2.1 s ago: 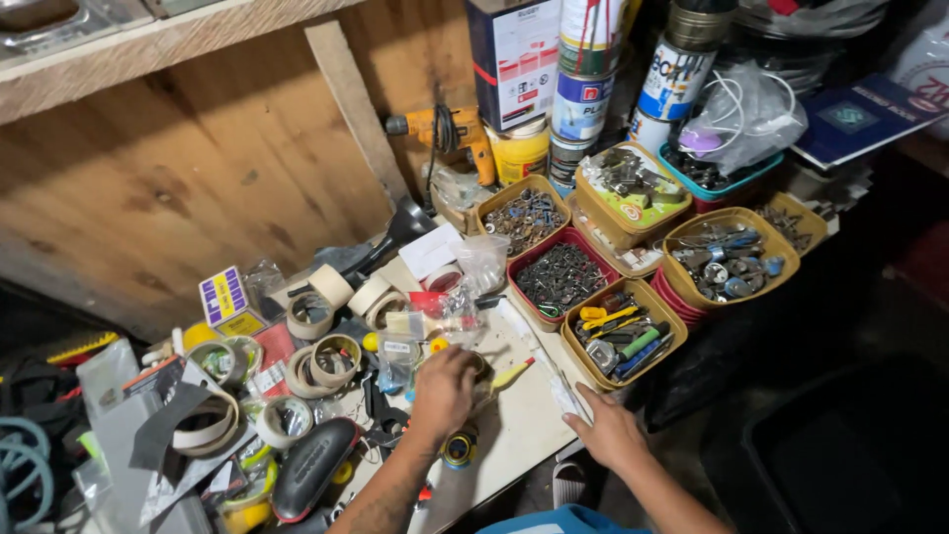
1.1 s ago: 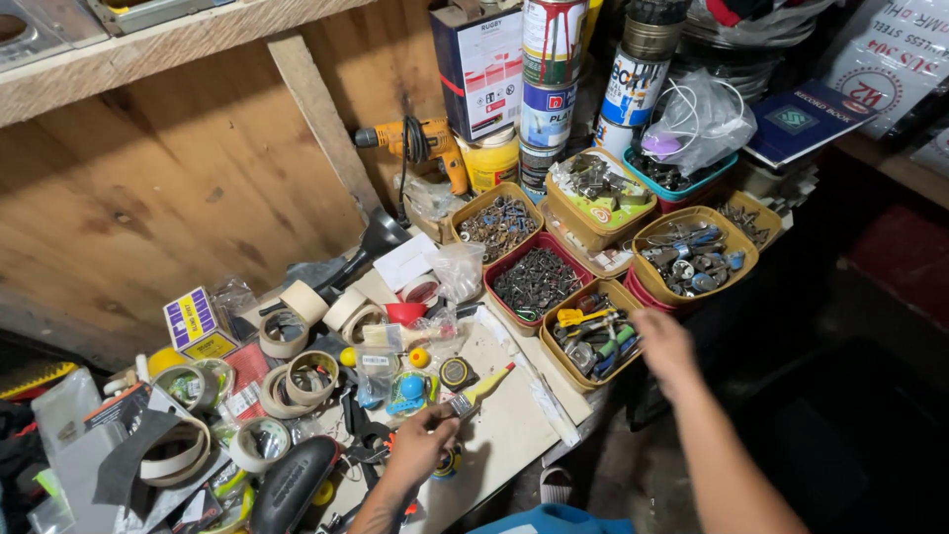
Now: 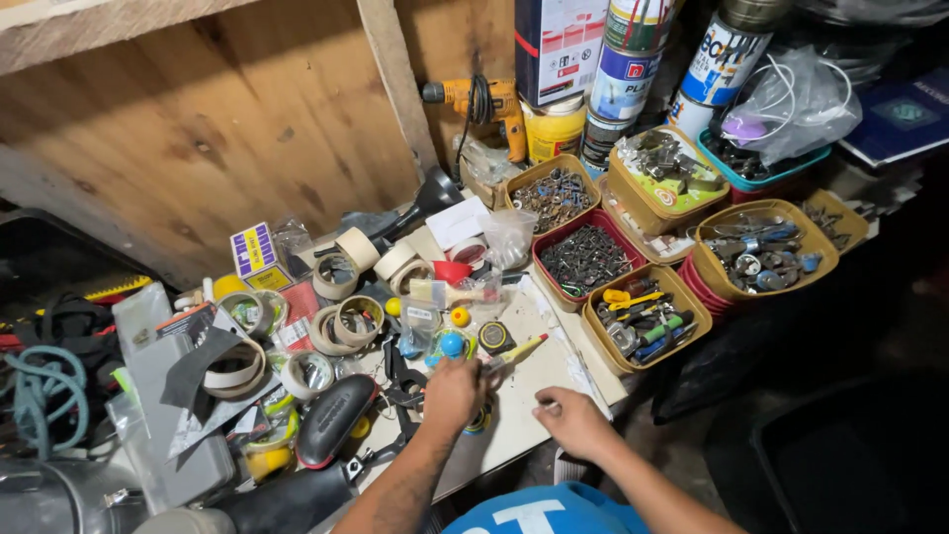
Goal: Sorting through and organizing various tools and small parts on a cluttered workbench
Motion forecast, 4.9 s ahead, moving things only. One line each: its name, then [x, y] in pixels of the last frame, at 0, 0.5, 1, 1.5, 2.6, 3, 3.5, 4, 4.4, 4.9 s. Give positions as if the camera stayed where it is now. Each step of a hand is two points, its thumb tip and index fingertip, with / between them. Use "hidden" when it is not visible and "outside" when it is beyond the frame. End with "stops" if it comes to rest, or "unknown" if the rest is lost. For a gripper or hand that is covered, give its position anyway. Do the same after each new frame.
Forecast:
small yellow-handled paintbrush: [504, 359] [500, 372] [483, 376] [478, 372] [493, 376] [475, 366] [469, 360] [478, 365] stops
clear plastic brush wrapper: hidden [468, 372] [448, 360] [445, 357] [453, 360] [436, 348] [427, 340] [440, 340] stops
left hand: [485, 377]/[475, 378] [457, 382]/[457, 381] [466, 369]/[468, 373] [429, 338]/[438, 353] [422, 341]/[429, 340] [402, 326]/[412, 334] [396, 318]/[407, 320] [473, 355]/[468, 373] [490, 369]/[492, 382] [459, 345]/[456, 342]
right hand: [536, 411]/[537, 400] [528, 378]/[517, 361] [509, 400]/[502, 374] [514, 401]/[510, 378] [527, 404]/[520, 381] [511, 397]/[502, 377] [505, 393]/[499, 374] [501, 395]/[496, 375] [502, 397]/[497, 380] [511, 401]/[506, 386]

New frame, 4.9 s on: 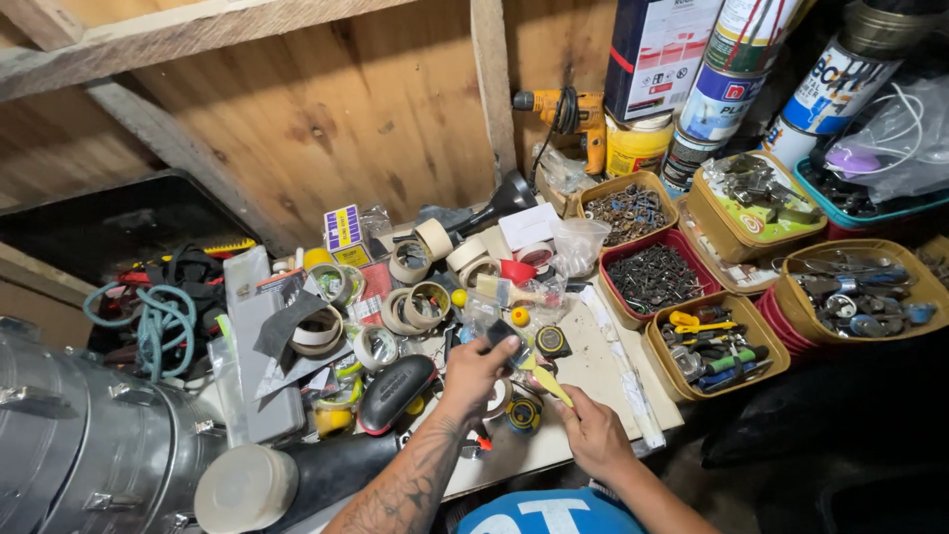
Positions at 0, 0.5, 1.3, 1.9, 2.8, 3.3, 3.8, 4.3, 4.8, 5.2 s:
small yellow-handled paintbrush: [531, 366] [533, 373] [550, 386] [547, 372] [601, 379] [606, 374] [606, 374] [606, 374] hidden hidden
wide paintbrush with red-tipped handle: [512, 294] [512, 294] [512, 294] [512, 294] [512, 294] [512, 294] [537, 316] [566, 340] [598, 368] [608, 359]
clear plastic brush wrapper: [501, 337] [496, 337] [505, 347] [513, 348] [442, 338] hidden hidden hidden [575, 302] [575, 302]
left hand: [519, 340]/[514, 338] [480, 317]/[476, 310] [501, 329]/[499, 331] [523, 354]/[525, 346] [438, 315]/[440, 316] [506, 323]/[501, 312] [510, 282]/[517, 283] [503, 258]/[503, 259] [611, 395]/[605, 387] [548, 377]/[557, 350]
right hand: [561, 405]/[556, 390] [563, 413]/[560, 399] [583, 427]/[581, 410] [577, 417]/[575, 401] [616, 421]/[619, 409] [625, 441]/[635, 424] [669, 481]/[674, 473] [643, 460]/[646, 453] [609, 412]/[617, 428] [619, 396]/[633, 382]

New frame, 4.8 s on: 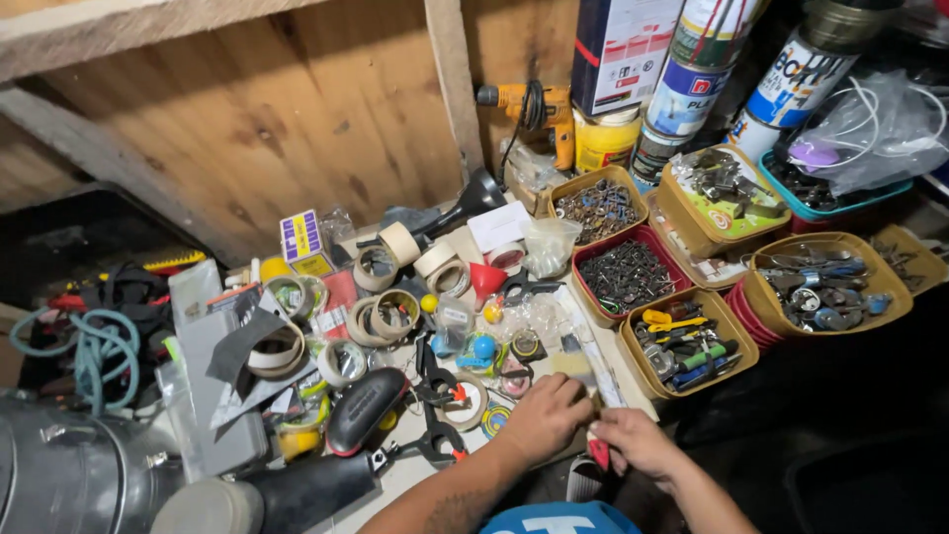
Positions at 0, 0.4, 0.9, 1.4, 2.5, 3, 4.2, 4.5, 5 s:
wide paintbrush with red-tipped handle: [577, 389] [586, 370] stops
clear plastic brush wrapper: [543, 317] [543, 317] [543, 317] [558, 318] [480, 405] [457, 412] [437, 437] hidden hidden
left hand: [590, 414]/[584, 407] [525, 392]/[534, 363] [565, 374]/[564, 341] [572, 326]/[546, 308] [469, 406]/[457, 407] [477, 442]/[456, 398] [445, 427]/[447, 418] [358, 439]/[367, 429] outside
right hand: [589, 427]/[597, 443] [597, 406]/[611, 388] [608, 420]/[619, 406] [617, 428]/[620, 417] [499, 398]/[507, 379] [467, 398]/[473, 377] [437, 461]/[438, 457] [420, 484]/[420, 470] [429, 486]/[430, 486]

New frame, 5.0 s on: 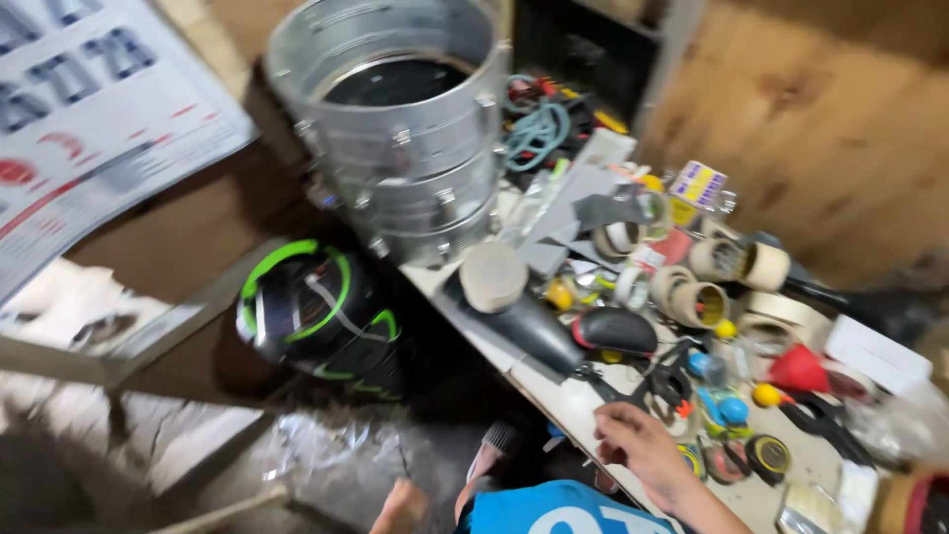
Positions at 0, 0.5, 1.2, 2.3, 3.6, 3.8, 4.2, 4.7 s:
left hand: [424, 502]/[420, 505] [227, 430]/[175, 426] [576, 425]/[571, 403] [634, 378]/[641, 367] outside outside [742, 509]/[749, 497] [738, 499]/[745, 491]
right hand: [599, 421]/[595, 421] [604, 417]/[597, 422] [655, 426]/[638, 442] outside/[743, 532] [789, 533]/[782, 495] [779, 520]/[771, 482] outside/[770, 533] outside

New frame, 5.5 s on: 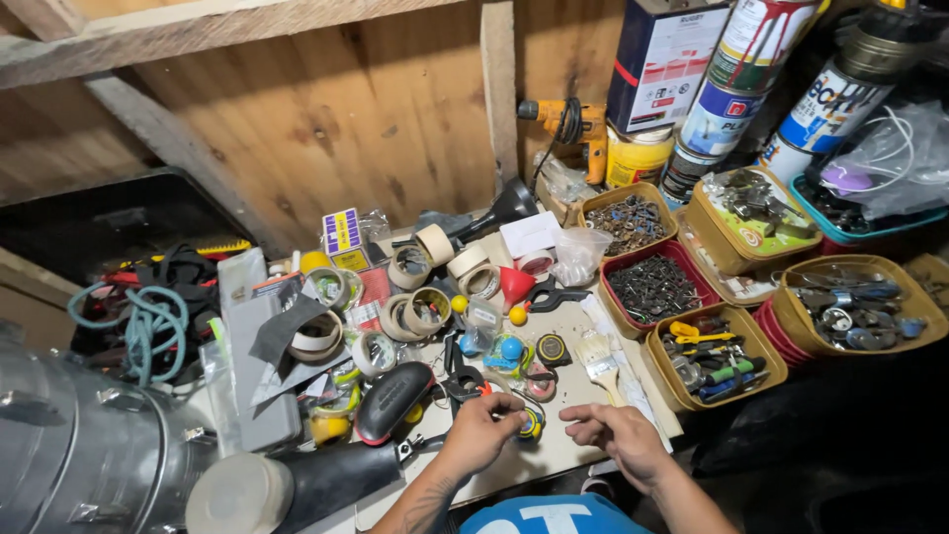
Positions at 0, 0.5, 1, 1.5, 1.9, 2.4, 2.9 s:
dark gray sandpaper piece: [280, 328] [280, 328] [280, 328] [280, 328] [280, 328] [288, 339] [264, 340]
left hand: [525, 415]/[523, 409] [485, 355]/[475, 345] [577, 405]/[573, 397] [569, 416]/[572, 408] [402, 368]/[386, 356] [265, 341]/[262, 334] [234, 338]/[229, 323]
right hand: [594, 408]/[579, 441] [616, 410]/[590, 431] [584, 395]/[564, 396] [605, 420]/[590, 429] [595, 408]/[581, 411] [538, 420]/[526, 418] [552, 422]/[540, 422]

